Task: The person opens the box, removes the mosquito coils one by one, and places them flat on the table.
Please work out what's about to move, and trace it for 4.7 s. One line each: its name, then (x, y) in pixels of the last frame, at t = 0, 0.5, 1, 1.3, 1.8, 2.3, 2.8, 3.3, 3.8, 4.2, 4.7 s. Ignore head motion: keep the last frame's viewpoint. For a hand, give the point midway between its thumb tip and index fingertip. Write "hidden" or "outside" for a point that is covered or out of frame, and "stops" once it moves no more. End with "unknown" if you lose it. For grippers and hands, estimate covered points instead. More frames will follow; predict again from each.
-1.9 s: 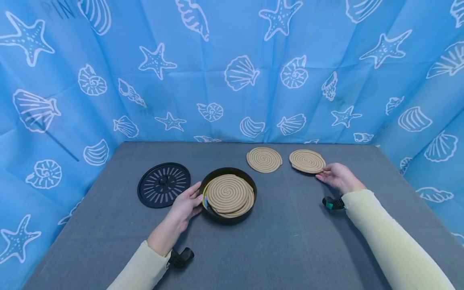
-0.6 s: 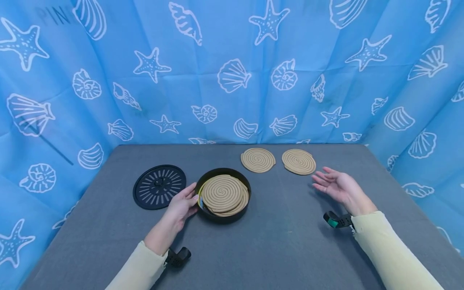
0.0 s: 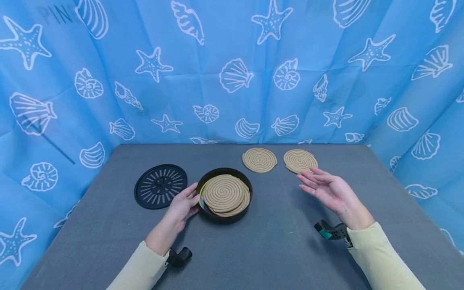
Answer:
right hand: (317, 171) (295, 174) (273, 180) (262, 183) (254, 182) (251, 183) (251, 182) (251, 182) (246, 183) (240, 184) (235, 186)

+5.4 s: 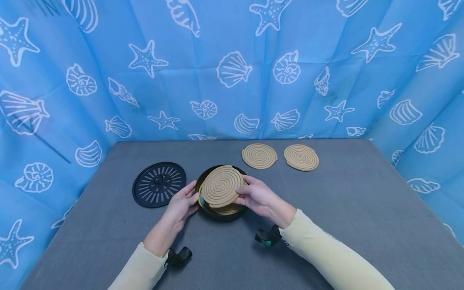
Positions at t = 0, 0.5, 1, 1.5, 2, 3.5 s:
tan spiral mosquito coil: (222, 186) (235, 181) (249, 176) (260, 171) (276, 167) (312, 163)
right hand: (240, 182) (255, 178) (271, 173) (281, 170) (298, 166) (334, 164)

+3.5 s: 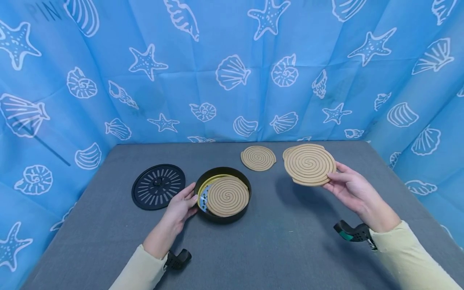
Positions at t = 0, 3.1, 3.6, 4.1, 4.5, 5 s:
tan spiral mosquito coil: (310, 164) hidden (340, 160) stops

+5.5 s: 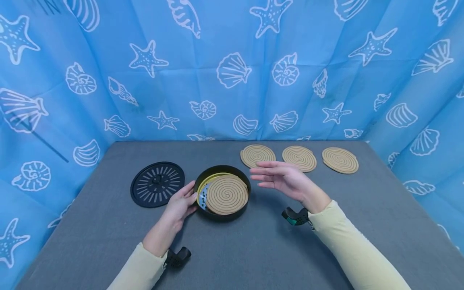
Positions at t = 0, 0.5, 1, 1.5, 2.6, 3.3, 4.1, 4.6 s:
tan spiral mosquito coil: (228, 195) (228, 195) (228, 195) (225, 196) (222, 194) (222, 194) (229, 188) (250, 181)
right hand: (265, 166) (242, 165) (234, 167) (234, 168) (232, 164) (228, 175) (242, 169) (266, 165)

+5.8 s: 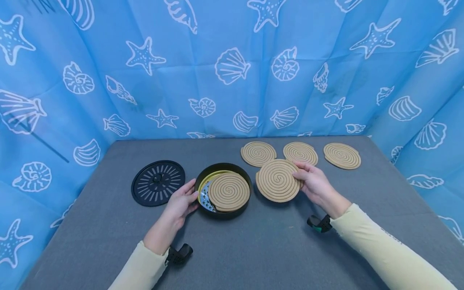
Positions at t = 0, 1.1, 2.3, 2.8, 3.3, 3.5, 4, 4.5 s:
tan spiral mosquito coil: (279, 180) (272, 190) stops
right hand: (297, 167) (290, 176) (299, 168) (280, 162) (249, 167) (239, 170) (233, 168) (234, 168)

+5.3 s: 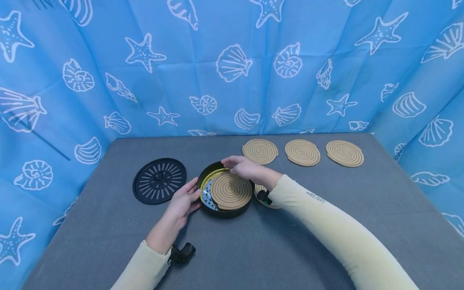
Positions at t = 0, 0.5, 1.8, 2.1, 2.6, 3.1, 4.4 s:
tan spiral mosquito coil: (232, 190) (232, 191) (231, 191) (230, 191) (231, 189) (240, 177) (297, 170)
right hand: (232, 167) (231, 165) (225, 170) (227, 168) (234, 170) (250, 157) (312, 151)

